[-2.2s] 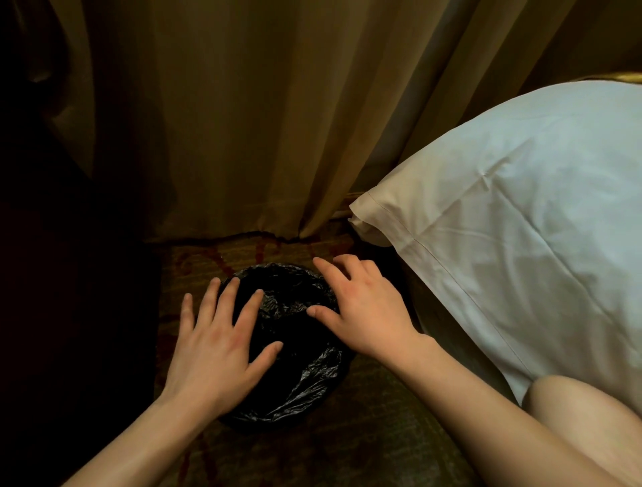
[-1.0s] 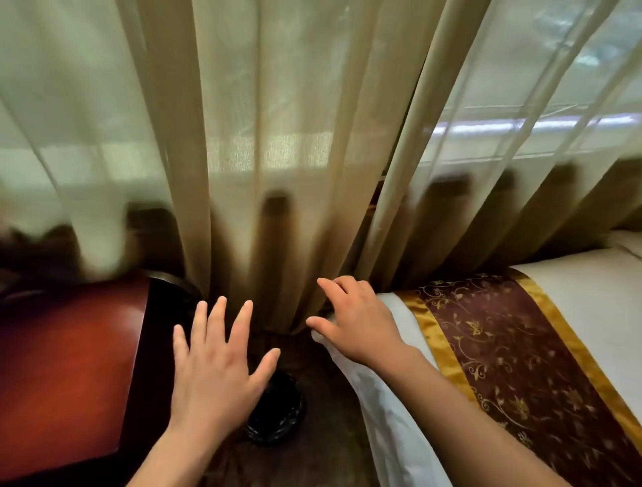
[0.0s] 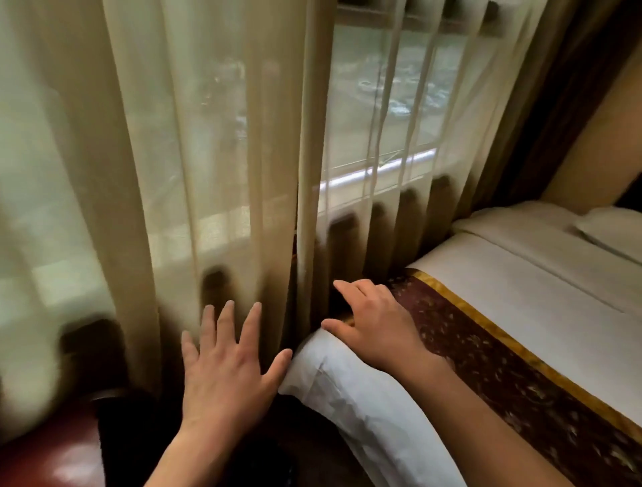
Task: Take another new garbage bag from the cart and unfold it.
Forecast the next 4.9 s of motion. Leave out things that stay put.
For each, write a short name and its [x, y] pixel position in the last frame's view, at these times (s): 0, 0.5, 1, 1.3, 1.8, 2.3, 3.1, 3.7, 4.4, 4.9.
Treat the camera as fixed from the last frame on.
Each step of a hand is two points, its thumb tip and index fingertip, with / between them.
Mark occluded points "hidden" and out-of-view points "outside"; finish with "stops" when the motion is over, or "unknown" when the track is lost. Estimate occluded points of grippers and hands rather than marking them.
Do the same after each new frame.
left hand: [286, 348]/[254, 298] [497, 423]/[445, 327] outside unknown
right hand: [322, 316]/[335, 275] [521, 419]/[558, 358] unknown

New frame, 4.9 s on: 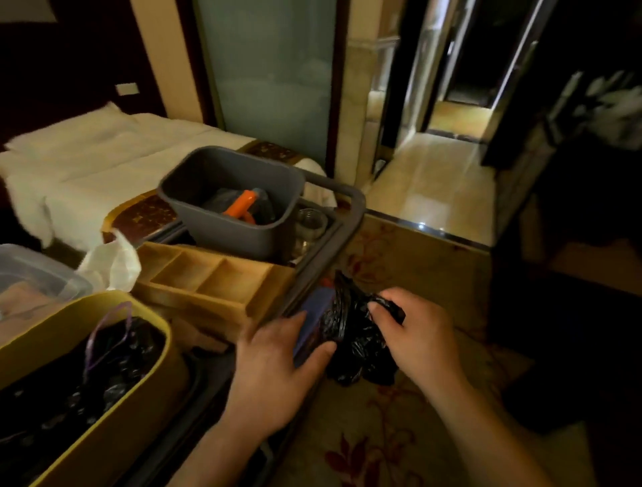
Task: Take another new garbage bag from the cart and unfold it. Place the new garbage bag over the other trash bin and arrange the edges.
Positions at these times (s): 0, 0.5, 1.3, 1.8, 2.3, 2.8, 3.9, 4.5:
black garbage bag: [358, 334] [549, 324] outside outside outside outside [576, 361] [561, 372]
left hand: [334, 340]/[316, 319] [517, 306]/[524, 314] outside outside outside outside [580, 323]/[581, 325] [544, 351]/[570, 345]
right hand: [371, 299]/[371, 305] [585, 314]/[576, 309] outside outside outside outside [614, 408]/[620, 407] [587, 402]/[592, 401]

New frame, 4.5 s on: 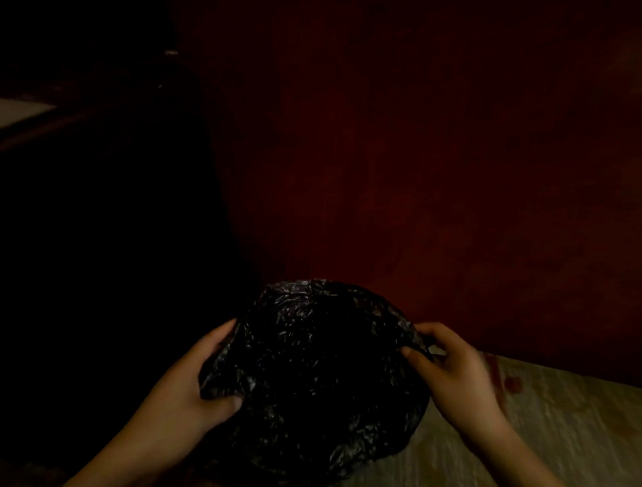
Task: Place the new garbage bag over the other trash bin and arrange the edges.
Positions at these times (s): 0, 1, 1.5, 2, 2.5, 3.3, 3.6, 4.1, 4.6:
black garbage bag: [319, 377] [329, 382] [336, 386] [338, 393] [347, 393] [346, 395] [342, 384] [345, 393] [347, 393]
left hand: [247, 401]/[237, 322] [262, 414]/[246, 338] [304, 466]/[285, 397] [320, 439]/[290, 356] [322, 413]/[280, 342] [312, 355]/[288, 315] [303, 331]/[288, 307] [325, 397]/[310, 331] [332, 432]/[313, 354]
right hand: [406, 346]/[402, 334] [347, 395]/[340, 370] [323, 478]/[329, 443] [353, 453]/[349, 459] [434, 361]/[428, 358] [384, 330]/[386, 334] [368, 304]/[366, 303] [381, 316]/[378, 316] [411, 370]/[405, 357]

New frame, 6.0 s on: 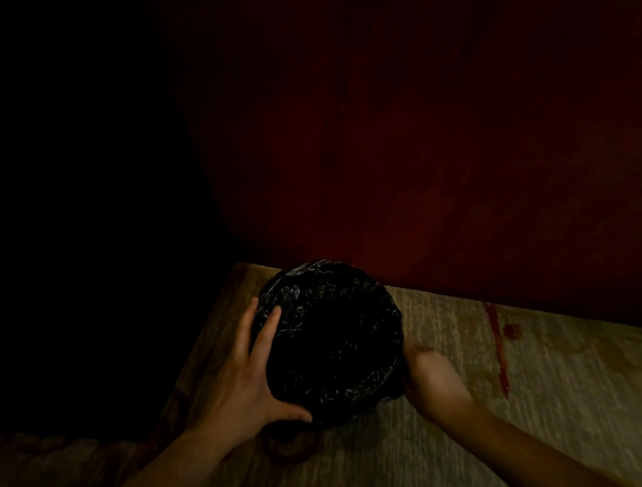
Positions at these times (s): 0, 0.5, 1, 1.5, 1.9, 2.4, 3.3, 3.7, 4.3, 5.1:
black garbage bag: [327, 343] [338, 343] [341, 341] [335, 339] [333, 341] [332, 342] stops
left hand: [314, 425]/[275, 307] [333, 355]/[302, 289] [324, 350]/[300, 300] [319, 349]/[297, 302] [322, 349]/[299, 302] [323, 348]/[300, 302] [322, 348]/[301, 305] [322, 348]/[300, 304] [323, 348]/[302, 302] [317, 347]/[300, 309]
right hand: [393, 365]/[393, 362] [420, 367]/[414, 374] [438, 396]/[422, 368] [416, 340]/[416, 346] [410, 348]/[411, 347] [400, 356]/[403, 363] [396, 345]/[402, 346] [395, 339]/[390, 354] [395, 350]/[391, 355] [396, 360]/[395, 353]

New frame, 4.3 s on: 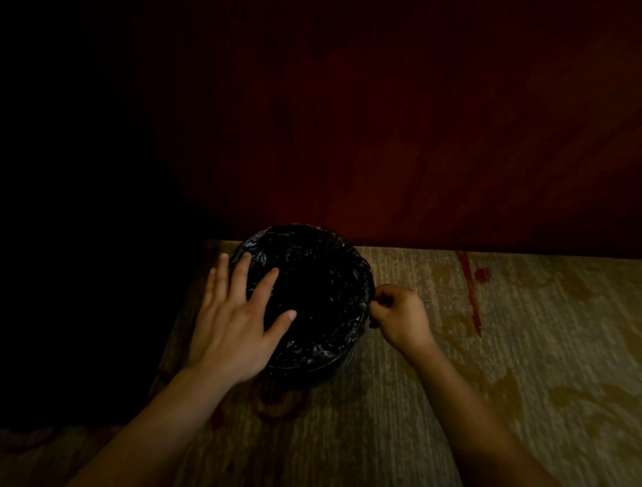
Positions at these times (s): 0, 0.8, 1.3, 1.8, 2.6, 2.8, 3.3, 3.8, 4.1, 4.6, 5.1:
black garbage bag: [303, 297] [300, 300] [303, 300] [302, 299] [294, 297] [296, 298] [299, 300] [292, 296] stops
left hand: [292, 308]/[269, 267] [287, 308]/[268, 274] [287, 307]/[269, 276] [285, 307]/[268, 276] [283, 307]/[253, 344] [273, 309]/[245, 340] [278, 307]/[259, 292] [305, 373]/[267, 367] [285, 329]/[264, 297] [277, 309]/[256, 263] [272, 307]/[246, 253]
right hand: [368, 303]/[364, 308] [370, 313]/[368, 306] [370, 314]/[368, 306] [370, 319]/[370, 308] [342, 270]/[356, 227] [340, 266]/[356, 228] [314, 279]/[314, 237] [325, 360]/[337, 357] [315, 319]/[319, 249] [320, 305]/[325, 242] [315, 300]/[326, 237]

